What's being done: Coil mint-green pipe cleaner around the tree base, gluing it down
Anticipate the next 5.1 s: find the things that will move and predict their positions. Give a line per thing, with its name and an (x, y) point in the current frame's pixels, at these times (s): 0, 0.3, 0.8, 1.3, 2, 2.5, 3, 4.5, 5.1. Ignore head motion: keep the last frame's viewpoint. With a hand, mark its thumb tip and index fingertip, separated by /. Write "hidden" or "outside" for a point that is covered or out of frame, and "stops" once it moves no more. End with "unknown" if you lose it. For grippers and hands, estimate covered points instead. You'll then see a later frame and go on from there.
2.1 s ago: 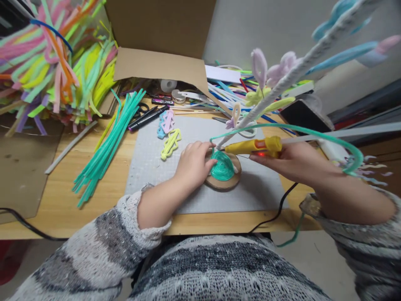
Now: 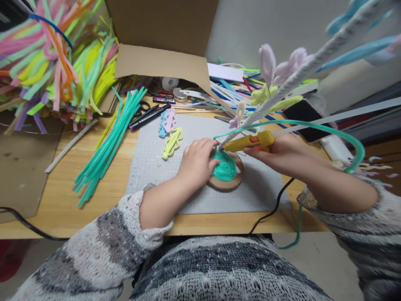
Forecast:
yellow hot glue gun: (254, 141) (255, 141) (258, 141) (260, 141) (261, 143) (266, 141) (261, 143) (267, 149) (273, 155)
right hand: (242, 149)/(238, 148) (243, 150)/(244, 152) (246, 150)/(245, 150) (247, 149)/(248, 150) (249, 150)/(258, 158) (253, 149)/(260, 158) (250, 149)/(255, 156) (259, 153)/(271, 170) (264, 161)/(276, 173)

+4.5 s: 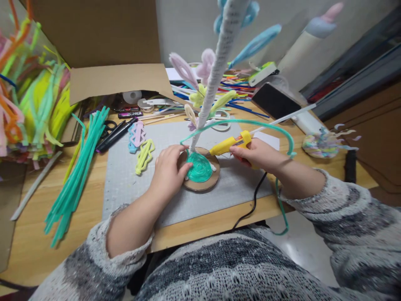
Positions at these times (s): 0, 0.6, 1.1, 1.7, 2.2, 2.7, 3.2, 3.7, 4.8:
yellow hot glue gun: (234, 143) (243, 148) (250, 146) (234, 148) hidden hidden hidden hidden hidden
long mint-green pipe cleaner: (276, 128) (276, 128) (298, 113) (237, 132) (256, 151) (242, 154) (260, 145) (266, 146) (271, 144)
left hand: (190, 163)/(189, 150) (190, 162)/(189, 150) (188, 163)/(186, 156) (189, 164)/(183, 160) (190, 164)/(184, 161) (190, 164)/(185, 161) (191, 165)/(187, 162) (190, 164)/(190, 155) (190, 164)/(194, 155)
right hand: (228, 149)/(243, 162) (234, 155)/(248, 164) (240, 153)/(247, 162) (229, 149)/(231, 149) (198, 151)/(196, 150) (190, 154)/(192, 156) (203, 151)/(208, 155) (207, 153)/(205, 155) (205, 155)/(206, 155)

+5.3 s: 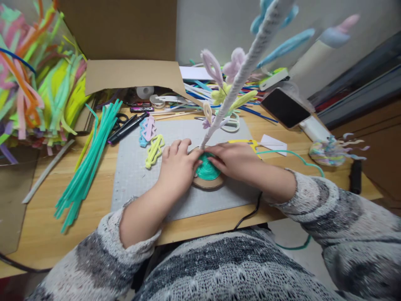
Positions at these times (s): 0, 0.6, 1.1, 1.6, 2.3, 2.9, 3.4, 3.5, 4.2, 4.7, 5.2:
long mint-green pipe cleaner: (291, 153) (282, 155) (281, 155) (282, 155) (282, 153) (286, 153) (286, 154) (286, 154) (284, 153) (283, 153) (289, 156)
right hand: (210, 159)/(203, 152) (207, 160)/(201, 157) (209, 161)/(199, 156) (213, 160)/(200, 156) (223, 152)/(204, 149) (229, 150)/(236, 169) (237, 162)/(242, 169) (237, 167)/(242, 167) (216, 174)/(200, 161) (215, 170)/(201, 160) (225, 168)/(225, 158)

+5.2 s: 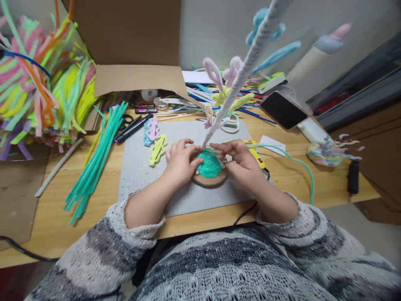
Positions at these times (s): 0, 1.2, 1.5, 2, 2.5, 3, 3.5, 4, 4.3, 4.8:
long mint-green pipe cleaner: (284, 153) (292, 157) (292, 157) (292, 158) (288, 173) (271, 206) (296, 238) hidden hidden hidden
left hand: (200, 159)/(202, 151) (201, 159)/(203, 152) (205, 165)/(205, 150) (220, 175)/(207, 151) (217, 173)/(206, 150) (222, 172)/(205, 152) (210, 160)/(202, 155) (206, 160)/(203, 155) stops
right hand: (225, 166)/(225, 156) (214, 151)/(210, 154) (213, 153)/(210, 155) (211, 152)/(209, 156) (256, 158)/(246, 152) (274, 207)/(258, 200) (230, 164)/(224, 151) (217, 153)/(215, 151) (216, 154)/(215, 155) (218, 157)/(213, 157)

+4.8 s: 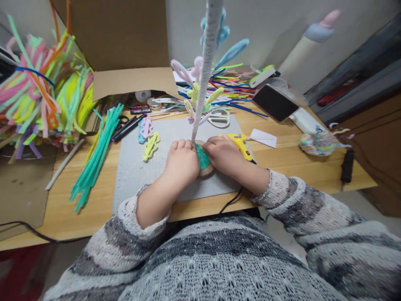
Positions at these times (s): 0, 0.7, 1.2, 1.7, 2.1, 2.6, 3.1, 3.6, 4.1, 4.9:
yellow hot glue gun: (237, 140) (237, 140) (233, 139) (231, 141) (278, 104) (226, 130) (222, 134) (222, 135) (224, 135) (228, 135)
long mint-green pipe cleaner: hidden (206, 195) (225, 198) stops
left hand: (195, 156)/(193, 148) (201, 152)/(193, 148) (194, 152)/(194, 149) stops
right hand: (206, 151)/(203, 151) (206, 204)/(192, 186) (233, 147)/(242, 149) (236, 151)/(241, 149) (281, 105)/(268, 120) (224, 133)/(223, 146) (217, 137)/(223, 149) (217, 138)/(226, 149) (219, 138)/(229, 149) (225, 137)/(227, 149)

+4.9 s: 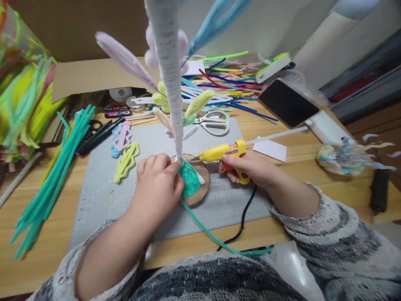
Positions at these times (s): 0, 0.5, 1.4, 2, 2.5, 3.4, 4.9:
yellow hot glue gun: (224, 152) (221, 154) (224, 155) (230, 159) (234, 163) (244, 180) (254, 194)
right hand: (220, 157)/(222, 170) (215, 159)/(224, 171) (217, 161)/(231, 174) (222, 165)/(237, 177) (226, 172)/(244, 184) (229, 191)/(236, 194) (240, 204)/(247, 205)

